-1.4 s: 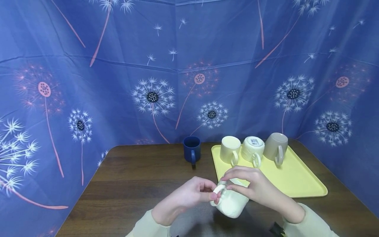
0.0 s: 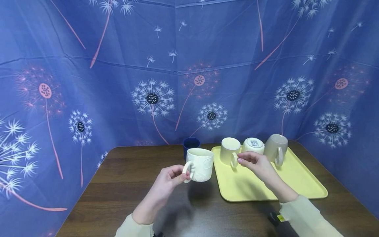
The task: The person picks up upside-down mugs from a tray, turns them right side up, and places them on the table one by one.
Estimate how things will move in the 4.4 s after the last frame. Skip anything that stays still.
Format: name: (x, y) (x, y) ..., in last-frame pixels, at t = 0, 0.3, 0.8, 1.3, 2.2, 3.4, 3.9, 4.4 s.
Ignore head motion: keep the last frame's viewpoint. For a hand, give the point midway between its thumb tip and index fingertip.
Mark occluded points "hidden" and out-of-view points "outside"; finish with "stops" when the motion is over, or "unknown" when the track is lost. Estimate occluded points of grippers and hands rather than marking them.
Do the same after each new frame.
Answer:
white embossed mug: (199, 165) (191, 157) (180, 148) (173, 144) (168, 148) (168, 150) stops
left hand: (193, 177) (186, 170) (177, 162) (172, 157) (170, 157) (172, 164) (173, 170) (173, 171)

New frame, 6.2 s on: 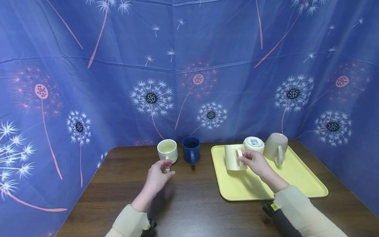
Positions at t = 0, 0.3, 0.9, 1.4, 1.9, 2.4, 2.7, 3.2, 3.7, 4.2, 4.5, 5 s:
pale yellow mug: (235, 157) (236, 159) (233, 162) (231, 166) (228, 171) (225, 178) (224, 180) (221, 188) (219, 192) (216, 194) (215, 194) (213, 190)
left hand: (176, 169) (179, 169) (186, 169) (193, 168) (198, 166) (206, 168) (211, 170) (217, 176) (220, 179) (217, 179) (215, 178) (211, 176)
right hand: (243, 159) (243, 158) (241, 159) (239, 160) (236, 164) (233, 170) (231, 172) (227, 178) (225, 182) (222, 182) (221, 181) (222, 177)

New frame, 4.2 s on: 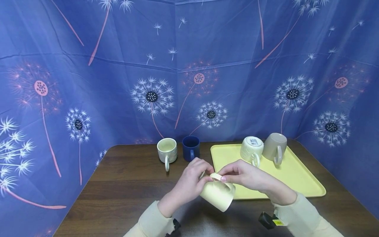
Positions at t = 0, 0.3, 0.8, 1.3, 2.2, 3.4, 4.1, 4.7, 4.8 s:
pale yellow mug: (217, 192) (215, 192) (213, 189) (211, 185) (215, 188) (223, 190) (221, 194) stops
left hand: (218, 178) (216, 177) (211, 175) (207, 172) (207, 179) (211, 187) (212, 184) (214, 188) (215, 189)

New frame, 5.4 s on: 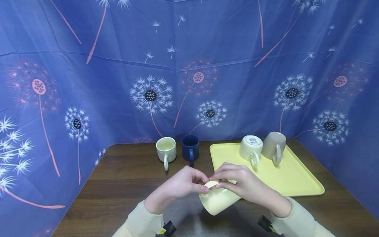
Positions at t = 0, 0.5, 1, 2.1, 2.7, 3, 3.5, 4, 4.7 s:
pale yellow mug: (220, 197) (219, 196) (218, 190) (198, 173) (185, 163) (174, 157) (158, 149) (145, 147) (140, 144)
left hand: (213, 192) (213, 192) (210, 190) (188, 179) (174, 171) (164, 167) (152, 161) (141, 157) (138, 151)
right hand: (217, 186) (216, 185) (219, 179) (250, 149) (259, 146) (261, 146) (263, 148) (263, 151) (261, 156)

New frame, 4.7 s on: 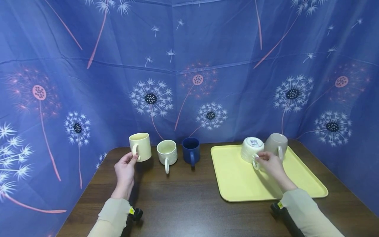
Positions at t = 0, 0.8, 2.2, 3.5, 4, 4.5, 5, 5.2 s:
pale yellow mug: (140, 147) (140, 148) (140, 155) stops
white embossed mug: (252, 150) (252, 150) (252, 151) (250, 155) (249, 158) stops
left hand: (138, 154) (140, 153) (142, 168) (136, 168) (138, 168) (144, 170) (153, 171) (156, 171)
right hand: (263, 158) (262, 162) (262, 166) (260, 161) stops

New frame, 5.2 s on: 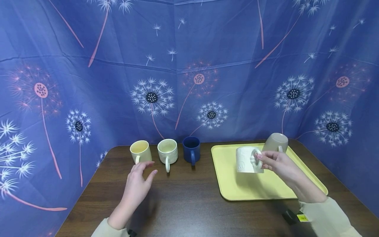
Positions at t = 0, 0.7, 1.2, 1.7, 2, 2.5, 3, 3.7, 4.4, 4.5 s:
white embossed mug: (249, 160) (243, 164) (238, 169) (230, 175) (226, 180) (221, 187) (219, 192) (216, 195) (213, 194) (213, 194)
left hand: (157, 169) (170, 168) (182, 168) (194, 167) (202, 169) (213, 170) (220, 174) (221, 177) (215, 175) (214, 175)
right hand: (261, 159) (258, 161) (252, 165) (243, 170) (238, 172) (232, 177) (227, 179) (225, 180) (224, 176) (224, 175)

